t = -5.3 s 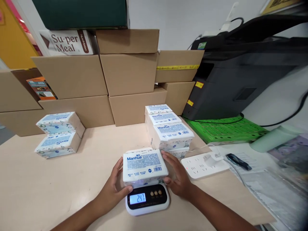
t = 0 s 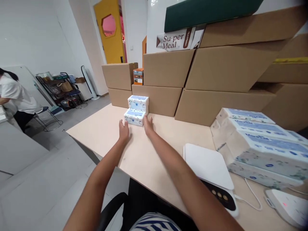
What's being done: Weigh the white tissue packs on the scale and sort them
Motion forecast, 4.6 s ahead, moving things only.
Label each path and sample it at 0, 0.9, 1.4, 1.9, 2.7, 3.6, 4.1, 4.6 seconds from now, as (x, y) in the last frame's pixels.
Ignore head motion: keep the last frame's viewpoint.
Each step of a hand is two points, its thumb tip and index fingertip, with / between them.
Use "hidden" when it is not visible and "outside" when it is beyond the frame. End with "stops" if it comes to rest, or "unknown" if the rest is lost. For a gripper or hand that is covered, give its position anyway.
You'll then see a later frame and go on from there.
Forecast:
white Manhua tissue pack: (134, 117) (134, 117) (136, 116) (129, 107) (215, 153) (216, 157) stops
left hand: (126, 120)/(123, 118) (119, 111)/(116, 110) (124, 109)/(133, 111) (115, 101)/(125, 101) (193, 152)/(190, 134) (189, 153)/(186, 133) (192, 151)/(196, 140) (181, 141)/(184, 134)
right hand: (144, 114)/(149, 114) (156, 116)/(166, 121) (141, 112)/(146, 112) (128, 109)/(142, 100) (225, 174)/(243, 153) (240, 178)/(259, 161) (238, 179)/(248, 161) (251, 183)/(263, 162)

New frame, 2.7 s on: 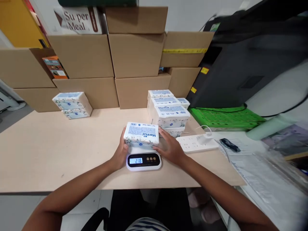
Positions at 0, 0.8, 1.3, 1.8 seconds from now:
left hand: (124, 142)/(125, 125) (121, 145)/(120, 126) (124, 141)/(132, 129) (116, 136)/(123, 126)
right hand: (153, 147)/(157, 128) (159, 146)/(163, 131) (158, 147)/(161, 132) (163, 147)/(166, 130)

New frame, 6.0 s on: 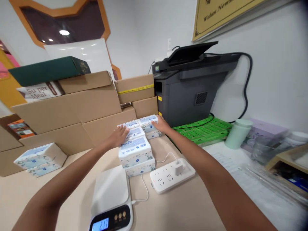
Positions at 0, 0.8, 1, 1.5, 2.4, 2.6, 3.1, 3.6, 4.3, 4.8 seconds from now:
left hand: (130, 127)/(128, 125) (84, 167)/(91, 159) (83, 174)/(87, 163) (85, 175)/(85, 164) (84, 174)/(88, 165) (83, 174)/(88, 165) (83, 175)/(88, 165) (84, 174)/(82, 165) (86, 174)/(85, 165) (77, 177)/(78, 170)

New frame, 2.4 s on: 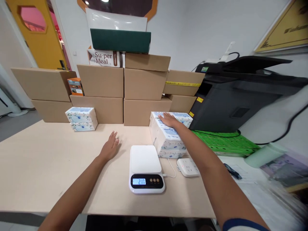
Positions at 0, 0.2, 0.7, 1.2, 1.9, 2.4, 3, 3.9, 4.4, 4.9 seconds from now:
white Manhua tissue pack: (81, 115) (81, 115) (81, 115) (81, 115) (81, 115) (81, 115) (81, 115) (61, 107) (143, 184) (148, 162)
left hand: (118, 138)/(118, 133) (118, 138)/(117, 132) (118, 138)/(117, 133) (118, 138)/(114, 131) (120, 138)/(115, 131) (108, 138)/(108, 134) (59, 116)/(59, 116) (52, 132)/(59, 111) (123, 148)/(128, 148) (129, 134)/(131, 131)
right hand: (158, 115)/(163, 113) (158, 115)/(163, 113) (155, 114)/(161, 112) (153, 114)/(159, 112) (154, 114)/(160, 112) (110, 117)/(116, 110) (105, 117)/(112, 115) unknown

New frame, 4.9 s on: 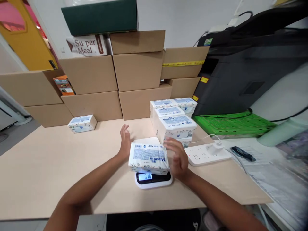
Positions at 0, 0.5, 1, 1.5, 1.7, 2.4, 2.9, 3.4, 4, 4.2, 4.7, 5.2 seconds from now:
white Manhua tissue pack: (149, 158) (148, 150) stops
left hand: (126, 130)/(129, 127) (131, 135)/(134, 131) (130, 134)/(134, 132) (130, 134)/(133, 133) (130, 134)/(134, 133) (131, 132)/(139, 138) (124, 131)/(131, 131) (125, 133)/(133, 133) (125, 133)/(133, 137) (125, 133)/(133, 138) (125, 132)/(132, 138) (122, 135)/(130, 134)
right hand: (172, 160)/(160, 147) (158, 158)/(155, 149) (157, 157)/(154, 150) (156, 157)/(154, 151) (157, 157)/(154, 151) (157, 159)/(162, 143) (170, 153)/(176, 138) (163, 174)/(169, 161) (156, 188)/(160, 175) (157, 186)/(159, 173) (157, 184)/(160, 171) (167, 173)/(177, 159)

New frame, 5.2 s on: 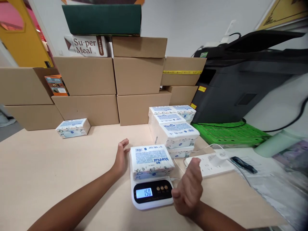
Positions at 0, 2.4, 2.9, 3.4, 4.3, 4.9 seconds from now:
white Manhua tissue pack: (151, 162) (150, 162) (166, 162) (188, 161) (202, 116) (188, 122)
left hand: (120, 142)/(128, 141) (133, 180)/(128, 150) unknown
right hand: (172, 190)/(186, 173) (174, 169)/(168, 147) unknown

